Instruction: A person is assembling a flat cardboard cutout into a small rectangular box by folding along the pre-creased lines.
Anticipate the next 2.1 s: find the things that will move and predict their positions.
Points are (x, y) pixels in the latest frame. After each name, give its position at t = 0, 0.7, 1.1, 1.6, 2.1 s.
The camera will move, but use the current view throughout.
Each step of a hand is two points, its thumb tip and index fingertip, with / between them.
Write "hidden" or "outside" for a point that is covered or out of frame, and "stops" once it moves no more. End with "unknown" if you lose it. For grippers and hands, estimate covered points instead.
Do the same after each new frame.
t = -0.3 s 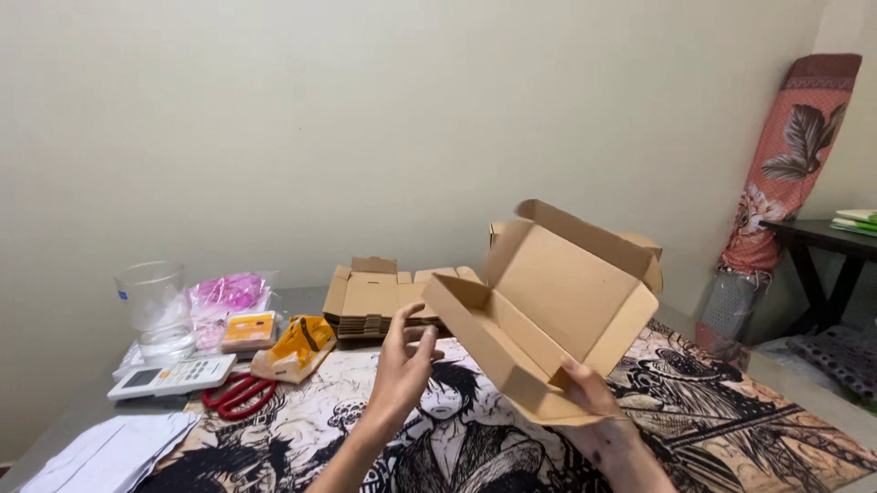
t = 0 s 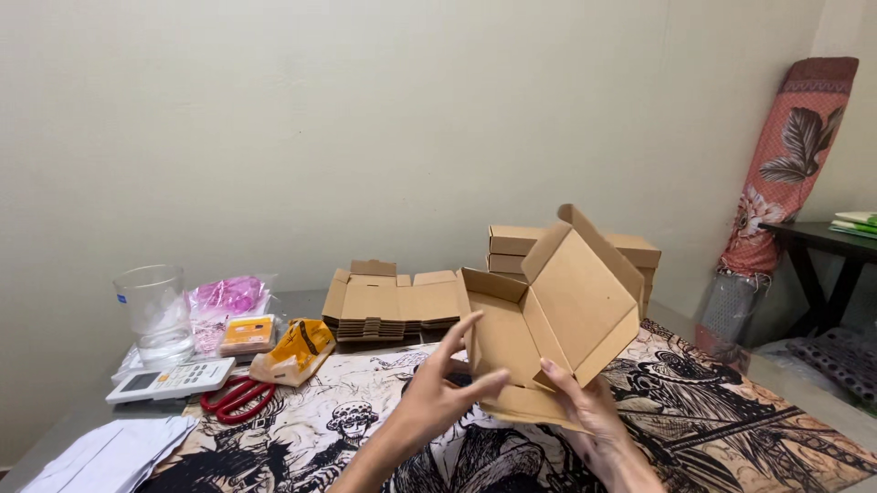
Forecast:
partly folded brown cardboard box: (543, 326) (537, 326) (548, 332) (537, 311) (529, 310)
left hand: (501, 369)/(483, 310) (474, 376)/(495, 352) (485, 414)/(503, 355) (504, 390)/(501, 387) (528, 400)/(525, 367)
right hand: (545, 363)/(551, 343) (551, 357)/(547, 350) (559, 361)/(555, 363) (581, 347)/(558, 344) (552, 355)/(538, 348)

